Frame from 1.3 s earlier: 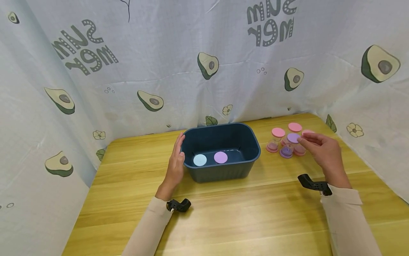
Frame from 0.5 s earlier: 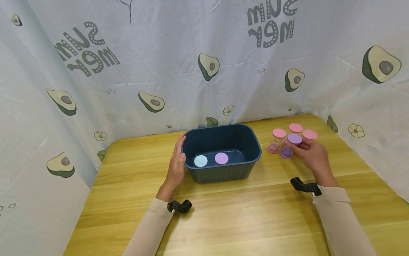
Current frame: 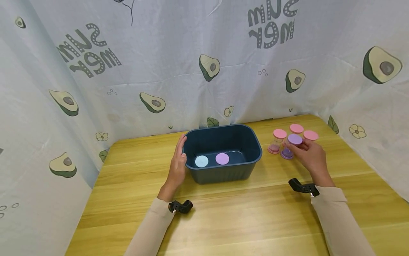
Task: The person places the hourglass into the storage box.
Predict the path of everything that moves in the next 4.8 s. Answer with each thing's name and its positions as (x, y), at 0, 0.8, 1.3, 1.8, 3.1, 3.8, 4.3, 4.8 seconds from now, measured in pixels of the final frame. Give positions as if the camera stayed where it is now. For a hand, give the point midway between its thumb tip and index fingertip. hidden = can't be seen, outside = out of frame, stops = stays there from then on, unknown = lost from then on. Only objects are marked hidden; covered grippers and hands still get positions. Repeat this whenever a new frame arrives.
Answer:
purple hourglass: (291, 146) (293, 144) (294, 141) (289, 135) (267, 128) (255, 132) (251, 136) (247, 141)
right hand: (300, 143) (303, 141) (305, 136) (299, 131) (276, 121) (264, 123) (259, 127) (255, 133)

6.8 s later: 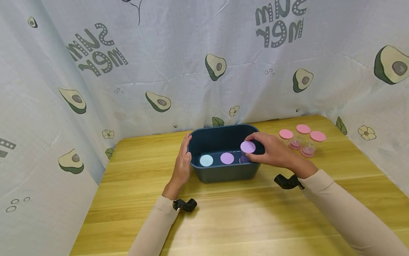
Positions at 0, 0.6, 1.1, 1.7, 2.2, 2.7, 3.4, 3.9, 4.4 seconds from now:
right hand: (254, 150) (255, 153) (253, 155) (252, 156) (253, 158) (252, 158) (248, 151) (251, 145) (261, 137)

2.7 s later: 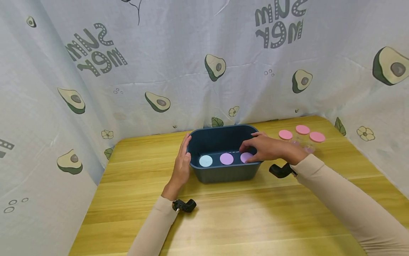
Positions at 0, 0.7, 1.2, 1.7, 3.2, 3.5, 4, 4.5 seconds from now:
right hand: (251, 158) (248, 152) (250, 145) (261, 137) (294, 129) (294, 130) (296, 132) (295, 135)

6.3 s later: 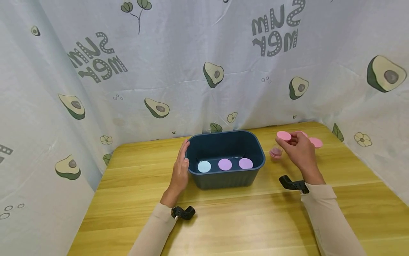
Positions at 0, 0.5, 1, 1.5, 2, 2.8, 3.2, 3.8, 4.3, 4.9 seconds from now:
pink hourglass: (280, 145) (280, 144) (277, 136) (272, 130) (264, 125) (238, 131) (229, 133) (215, 137) (207, 141) (205, 148)
right hand: (292, 138) (293, 136) (289, 127) (285, 121) (277, 114) (248, 120) (238, 123) (224, 129) (216, 133) (212, 141)

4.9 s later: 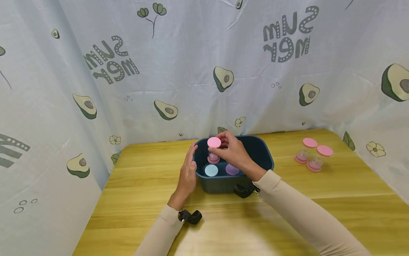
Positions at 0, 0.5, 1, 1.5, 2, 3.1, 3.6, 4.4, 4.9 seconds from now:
pink hourglass: (214, 151) (214, 154) (213, 156) (214, 158) (213, 160) stops
right hand: (221, 144) (219, 149) (218, 152) (219, 154) (219, 158) (219, 156) (220, 152) (222, 149) (232, 148)

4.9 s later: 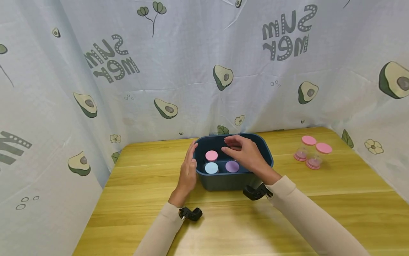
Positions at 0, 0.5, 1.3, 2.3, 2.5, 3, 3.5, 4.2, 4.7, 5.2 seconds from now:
right hand: (232, 145) (247, 140) (277, 133) (313, 132) (319, 133) (334, 133) (337, 138) (335, 144) (334, 146) (333, 148)

